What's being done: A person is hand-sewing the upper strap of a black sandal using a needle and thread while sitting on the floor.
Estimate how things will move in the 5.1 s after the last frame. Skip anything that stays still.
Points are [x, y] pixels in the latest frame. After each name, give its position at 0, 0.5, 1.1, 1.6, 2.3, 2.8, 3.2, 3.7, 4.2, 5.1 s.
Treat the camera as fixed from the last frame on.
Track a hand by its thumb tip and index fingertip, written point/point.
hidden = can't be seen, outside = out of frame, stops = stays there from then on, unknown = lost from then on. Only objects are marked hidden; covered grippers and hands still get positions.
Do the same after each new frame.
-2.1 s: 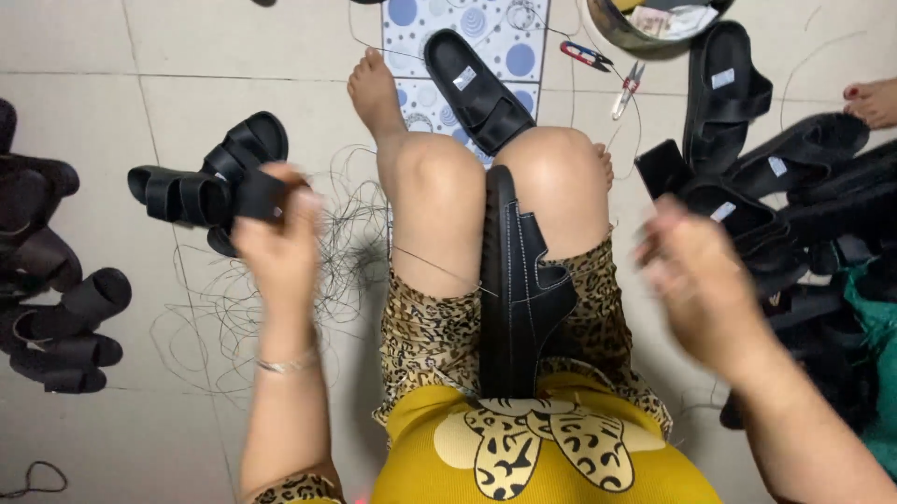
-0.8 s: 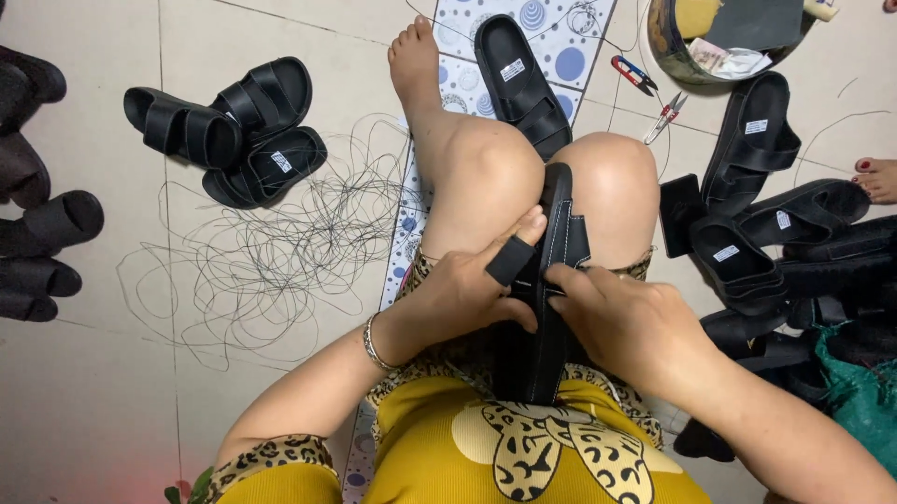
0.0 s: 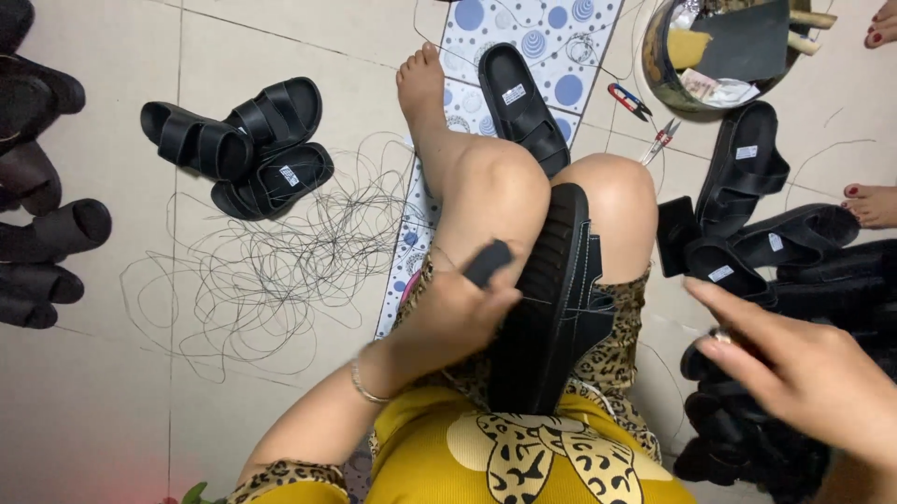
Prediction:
sewing awl needle: [719, 336] [647, 319] [609, 342] [850, 285] [686, 269] [631, 308] [623, 305] [559, 291] [586, 303] [642, 309]
dark sewing thread: [561, 305] [539, 292] [525, 294] [578, 304] [521, 265] [539, 296] [578, 291] [528, 289] [553, 292] [539, 283]
left hand: [513, 293]/[527, 264] [530, 337]/[510, 341] [528, 404]/[527, 409] [499, 344]/[499, 365] [427, 109]/[454, 121] [517, 311]/[532, 232] [524, 332]/[546, 220] [546, 323]/[546, 219] [537, 301]/[539, 305] [570, 341]/[553, 347]
right hand: [697, 356]/[675, 296] [617, 329]/[606, 332] [563, 342]/[543, 330] [812, 253]/[817, 234] [645, 283]/[650, 331] [614, 342]/[587, 300] [610, 333]/[577, 299] [567, 297]/[564, 271] [600, 321]/[595, 282] [609, 313]/[605, 312]

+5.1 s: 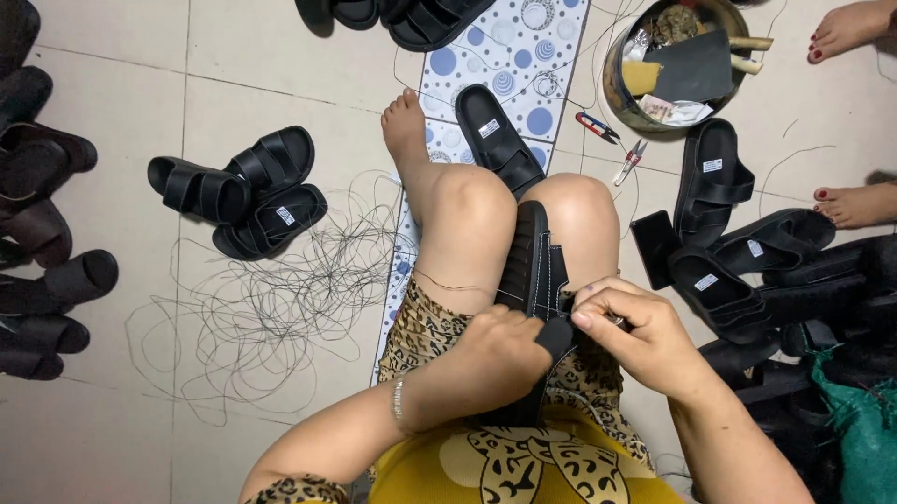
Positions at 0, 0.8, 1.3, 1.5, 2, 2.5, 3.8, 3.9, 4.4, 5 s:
black sandal with white stitching: [533, 301] [529, 310] [516, 318] [524, 318] [524, 318] [524, 318] [529, 312] [526, 312] [537, 322] [540, 321]
sewing awl needle: [614, 316] [619, 292] hidden hidden hidden hidden [540, 299] [534, 299] [564, 314] [595, 334]
dark sewing thread: [516, 298] [545, 299] [494, 322] [536, 318] [542, 313] [501, 249] [515, 298] [509, 297] [536, 312] [521, 298]
left hand: [547, 352]/[532, 358] [544, 336]/[540, 318] [462, 343]/[473, 352] [484, 319]/[481, 295] [513, 246]/[523, 254] [437, 108]/[451, 140] [525, 336]/[536, 227] [528, 339]/[536, 234] [530, 319]/[527, 310] [458, 301]/[449, 292]
right hand: [583, 323]/[581, 322] [582, 301]/[576, 305] [522, 331]/[508, 326] [693, 231]/[694, 236] [594, 355]/[594, 332] [613, 270]/[608, 294] [545, 307]/[549, 292] [540, 311]/[539, 286] [577, 328]/[558, 286] [563, 339]/[559, 326]

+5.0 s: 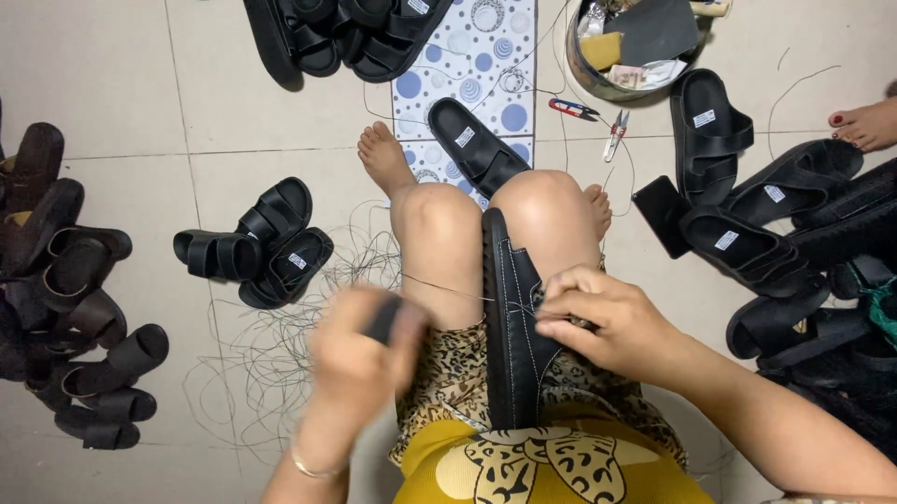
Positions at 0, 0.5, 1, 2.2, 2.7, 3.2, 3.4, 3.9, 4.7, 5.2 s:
sewing awl needle: [577, 322] [674, 257] [779, 187] hidden [574, 293] [539, 294] [539, 299] [661, 317] [573, 318] [744, 228]
dark sewing thread: [491, 298] [489, 304] [531, 303] [485, 305] [546, 282] [485, 302] [488, 304] [515, 299] [470, 300] [529, 307]
left hand: [425, 313]/[412, 306] [521, 361]/[510, 367] [466, 365]/[470, 384] [456, 298]/[428, 242] [503, 337]/[485, 239] [481, 323]/[467, 295] [462, 306]/[473, 297] [437, 314]/[440, 294] [502, 382]/[489, 389] [462, 358]/[480, 366]
right hand: [546, 332]/[540, 319] [557, 322]/[523, 313] [729, 184]/[735, 155] [581, 327]/[543, 292] [576, 320]/[535, 292] [537, 309]/[529, 278] [536, 315]/[529, 280] [646, 327]/[638, 325] [535, 322]/[510, 322] [689, 205]/[687, 185]

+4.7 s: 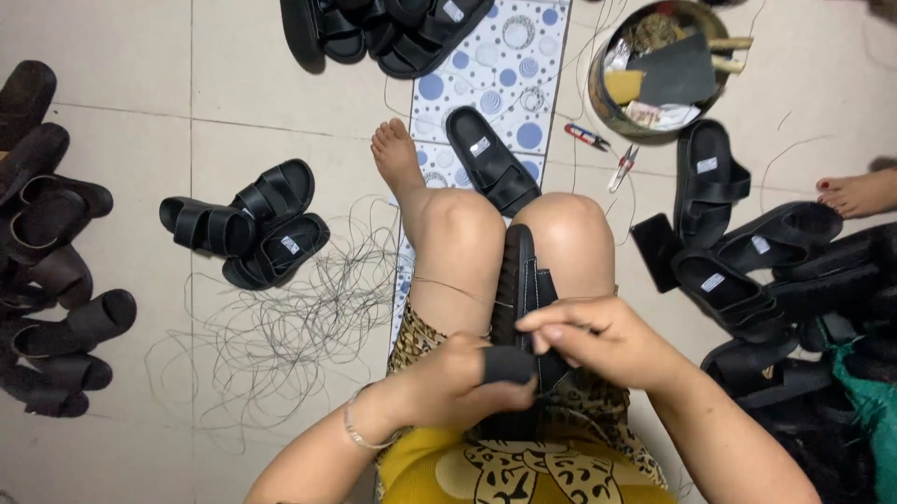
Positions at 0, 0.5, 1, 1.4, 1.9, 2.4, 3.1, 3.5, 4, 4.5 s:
sewing awl needle: [589, 330] [753, 262] [743, 253] [735, 246] [659, 277] [582, 309] [562, 309] [680, 333] [567, 315] hidden
dark sewing thread: [491, 302] [543, 316] [523, 246] [477, 292] [567, 272] [571, 268] [514, 311] [530, 308] [517, 302] [566, 306]
left hand: [521, 387]/[507, 393] [475, 360]/[490, 370] [483, 167]/[505, 162] [344, 171]/[336, 200] [502, 350]/[507, 242] [522, 340]/[517, 240] [480, 331]/[488, 333] [452, 286]/[441, 253] [466, 310]/[464, 273] [478, 339]/[497, 344]
right hand: [550, 331]/[526, 329] [703, 234]/[705, 215] [610, 371]/[591, 385] [690, 243]/[693, 225] [571, 335]/[540, 305] [580, 318]/[545, 302] [555, 322]/[553, 282] [661, 348]/[631, 293] [594, 313]/[571, 282] [742, 233]/[750, 211]

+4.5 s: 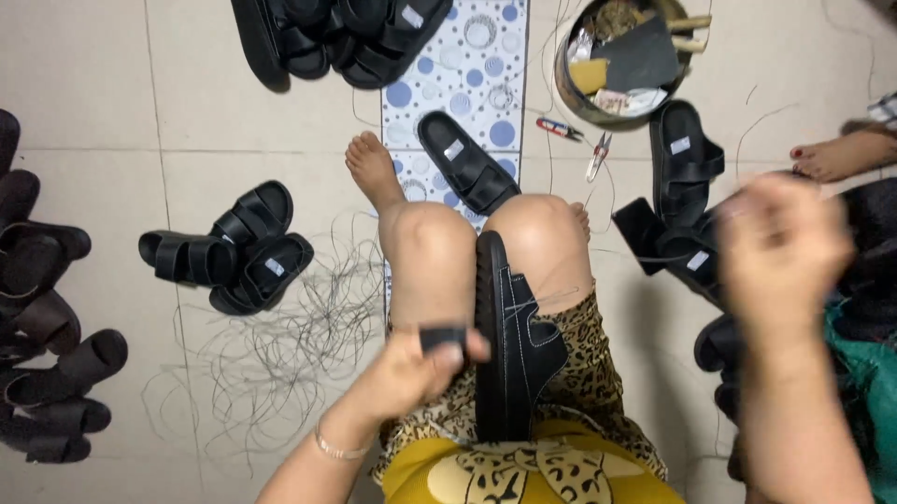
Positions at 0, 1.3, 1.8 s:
dark sewing thread: [547, 301] [569, 270] [566, 262]
left hand: [460, 342]/[480, 345] [493, 342]/[494, 239] [505, 331]/[495, 235]
right hand: [718, 213]/[723, 191] [560, 328]/[530, 299] [572, 311]/[532, 272]

